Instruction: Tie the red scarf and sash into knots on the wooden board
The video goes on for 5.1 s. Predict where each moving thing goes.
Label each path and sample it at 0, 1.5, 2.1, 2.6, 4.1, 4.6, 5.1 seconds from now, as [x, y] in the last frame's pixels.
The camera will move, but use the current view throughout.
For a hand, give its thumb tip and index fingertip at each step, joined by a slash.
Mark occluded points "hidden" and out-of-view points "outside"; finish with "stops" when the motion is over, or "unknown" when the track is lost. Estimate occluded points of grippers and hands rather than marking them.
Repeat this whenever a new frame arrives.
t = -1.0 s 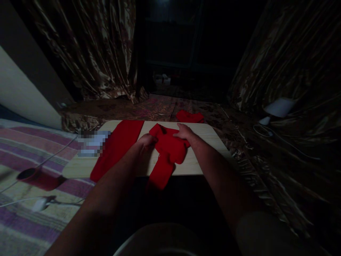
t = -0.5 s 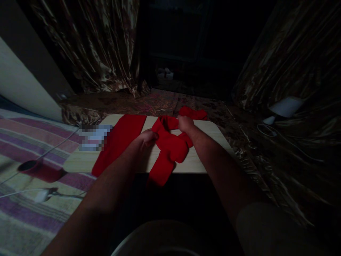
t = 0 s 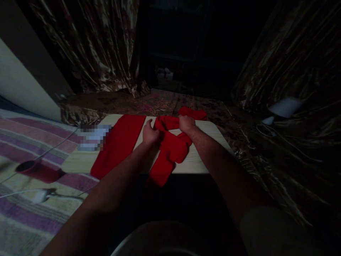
red fringed scarf: [170, 144] [177, 143] [177, 146] stops
left hand: [161, 132]/[156, 122] [158, 140]/[161, 142] [164, 147]/[166, 141] [166, 149]/[165, 141] unknown
right hand: [181, 124]/[180, 121] [199, 137]/[192, 133] [193, 150]/[195, 157] [197, 158]/[195, 159] [205, 159]/[203, 157] stops

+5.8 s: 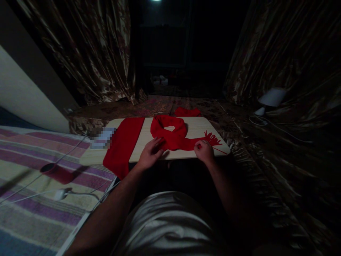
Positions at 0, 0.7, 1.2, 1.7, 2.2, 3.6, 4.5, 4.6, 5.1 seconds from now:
left hand: [162, 150]/[162, 140] [166, 156]/[165, 147] stops
right hand: [197, 146]/[196, 147] [197, 147]/[196, 147] [217, 135]/[216, 134] [206, 143]/[201, 134] [200, 131]/[198, 127] unknown

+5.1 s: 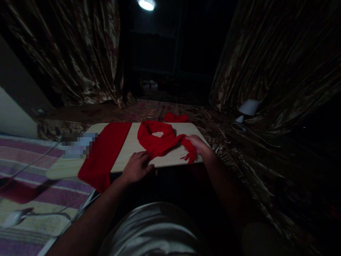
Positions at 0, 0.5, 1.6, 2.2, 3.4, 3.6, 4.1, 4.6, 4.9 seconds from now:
left hand: [152, 164]/[152, 155] [153, 160]/[152, 148] [164, 148]/[164, 139] [138, 143]/[138, 144] stops
right hand: [183, 140]/[184, 143] [182, 150]/[180, 141] [179, 142]/[179, 141] [190, 140]/[189, 140] stops

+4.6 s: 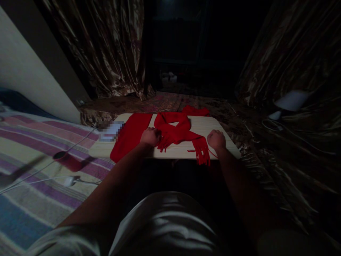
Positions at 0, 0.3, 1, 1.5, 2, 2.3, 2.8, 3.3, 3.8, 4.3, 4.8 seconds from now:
red fringed scarf: [177, 134] [177, 134] [177, 134] [177, 134] [177, 134] [177, 134] [175, 134] [173, 133] [173, 135] [173, 133] [170, 134]
left hand: [160, 135]/[158, 134] [160, 135]/[159, 134] [160, 135]/[159, 134] [159, 135]/[160, 133] [159, 135]/[159, 133] [159, 134]/[159, 134] [159, 135]/[159, 134] [159, 134]/[159, 131] [160, 135]/[162, 130] [160, 134]/[161, 130] [156, 129]/[158, 130]
right hand: [211, 135]/[211, 135] [211, 135]/[211, 135] [211, 135]/[210, 135] [211, 135]/[210, 135] [209, 132]/[208, 136] [197, 136]/[197, 135] [188, 132]/[188, 131] [177, 132]/[178, 131] [182, 134]/[179, 131] [178, 127]/[179, 126] [179, 129]/[176, 129]

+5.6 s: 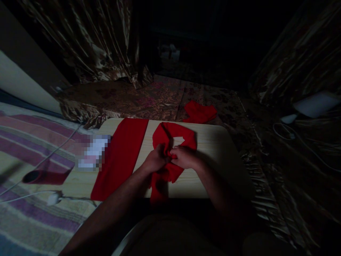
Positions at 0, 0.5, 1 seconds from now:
left hand: [169, 159]/[167, 149] [160, 158]/[161, 154] [156, 157]/[158, 152]
right hand: [172, 159]/[171, 159] [182, 146]/[181, 146] [221, 131]/[216, 133]

